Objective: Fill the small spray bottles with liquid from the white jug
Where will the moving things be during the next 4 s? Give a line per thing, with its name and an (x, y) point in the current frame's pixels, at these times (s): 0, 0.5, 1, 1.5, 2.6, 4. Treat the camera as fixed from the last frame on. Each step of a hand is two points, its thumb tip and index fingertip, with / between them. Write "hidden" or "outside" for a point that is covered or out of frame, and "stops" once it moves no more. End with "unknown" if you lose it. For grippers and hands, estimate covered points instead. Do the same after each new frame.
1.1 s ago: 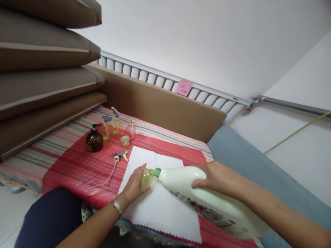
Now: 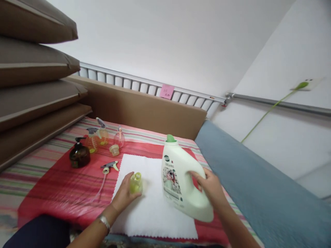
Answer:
white jug with green spout: (184, 180) (166, 159) (161, 159) stops
round yellow spray bottle: (136, 184) (131, 183) (87, 184) (60, 202) (112, 199) (134, 201)
grey spray head with pale yellow trigger: (110, 167) (110, 167) (110, 167) (110, 167) (152, 151) (146, 179)
left hand: (138, 191)/(134, 173) (135, 189)/(128, 172) (93, 189)/(82, 176) (67, 206)/(56, 191) (115, 211)/(110, 185) (139, 213)/(133, 186)
right hand: (190, 171)/(192, 174) (168, 159)/(170, 162) (166, 166)/(170, 165) (128, 169)/(128, 171) (145, 158)/(153, 149) (143, 186)/(147, 175)

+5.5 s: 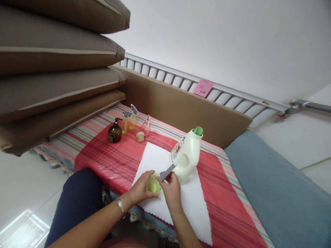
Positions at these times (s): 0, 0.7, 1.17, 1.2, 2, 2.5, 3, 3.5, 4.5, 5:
left hand: (157, 198)/(155, 171) (163, 176)/(163, 162) (166, 171)/(165, 175) (166, 170)/(165, 174) (164, 168)/(164, 174) stops

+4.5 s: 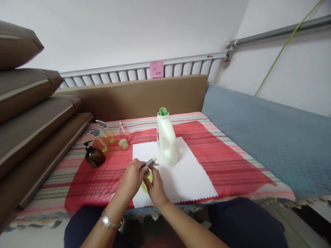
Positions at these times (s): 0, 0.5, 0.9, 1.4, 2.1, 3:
round yellow spray bottle: (147, 181) (147, 181) (147, 180) (140, 181) (129, 196) (195, 174)
grey spray head with pale yellow trigger: (149, 164) (149, 164) (147, 164) (136, 162) (123, 163) (206, 152)
left hand: (146, 166)/(148, 169) (146, 165)/(148, 169) (146, 166)/(147, 167) (140, 173)/(137, 165) (126, 178)/(128, 167) (136, 182)/(134, 174)
right hand: (144, 174)/(145, 167) (143, 172)/(146, 168) (140, 191)/(150, 168) (137, 192)/(140, 165) (127, 212)/(127, 167) (193, 180)/(199, 160)

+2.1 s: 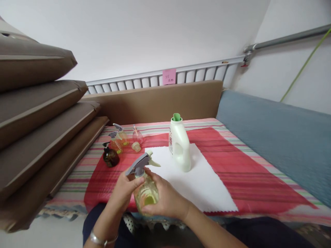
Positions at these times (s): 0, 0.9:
round yellow spray bottle: (146, 195) (212, 182)
grey spray head with pale yellow trigger: (141, 164) (224, 161)
left hand: (144, 178)/(145, 168) (149, 185)/(147, 177)
right hand: (145, 211)/(144, 168) (210, 189)/(216, 168)

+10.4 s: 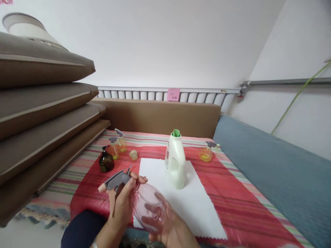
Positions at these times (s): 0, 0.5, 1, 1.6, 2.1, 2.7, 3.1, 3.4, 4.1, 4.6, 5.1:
white jug with green spout: (176, 160) (176, 160) (176, 160) (176, 160) (176, 160) (176, 160) (176, 160) (176, 160) (176, 160) (178, 161) (214, 197)
clear pink spray bottle: (150, 207) (152, 208) (157, 210) (160, 188) (155, 192) (160, 189) (159, 191) (159, 192) (158, 188) stops
grey spray head with pink trigger: (116, 182) (117, 181) (104, 170) (132, 184) (139, 184) (141, 163) (143, 168) (142, 171) stops
left hand: (135, 176)/(136, 176) (136, 176)/(137, 176) (123, 162)/(124, 164) (147, 180)/(146, 177) (152, 182)/(150, 177) (147, 167)/(143, 167) (145, 169)/(142, 168) (146, 173)/(145, 167) (162, 189)/(159, 179) (162, 192)/(160, 180) (164, 193)/(159, 179)
right hand: (168, 206)/(156, 193) (172, 200)/(156, 192) (173, 208)/(161, 198) (166, 204)/(168, 182) (153, 205)/(160, 182) (156, 199)/(165, 182) (157, 202)/(164, 184) (157, 202)/(164, 184) (183, 172)/(188, 167) (181, 159)/(183, 161) (214, 180)/(215, 179)

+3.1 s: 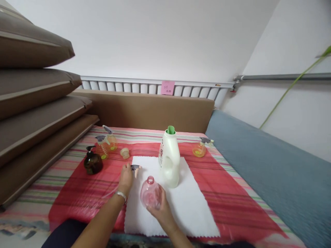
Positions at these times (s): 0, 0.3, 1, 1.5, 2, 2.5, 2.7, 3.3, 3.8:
white jug with green spout: (170, 158) (170, 158) (170, 158) (171, 160) (209, 201) (205, 213) (203, 211) (201, 204) (202, 202)
left hand: (136, 170)/(133, 168) (138, 175)/(137, 168) (155, 192)/(151, 180) (155, 195)/(152, 182) (157, 195)/(151, 181) stops
right hand: (149, 205)/(157, 185) (149, 205)/(157, 185) (177, 172)/(182, 165) (174, 158)/(177, 160) (210, 183)/(211, 180) (202, 201)/(204, 194) (200, 197)/(202, 190) (198, 193)/(202, 187) (197, 192)/(202, 185)

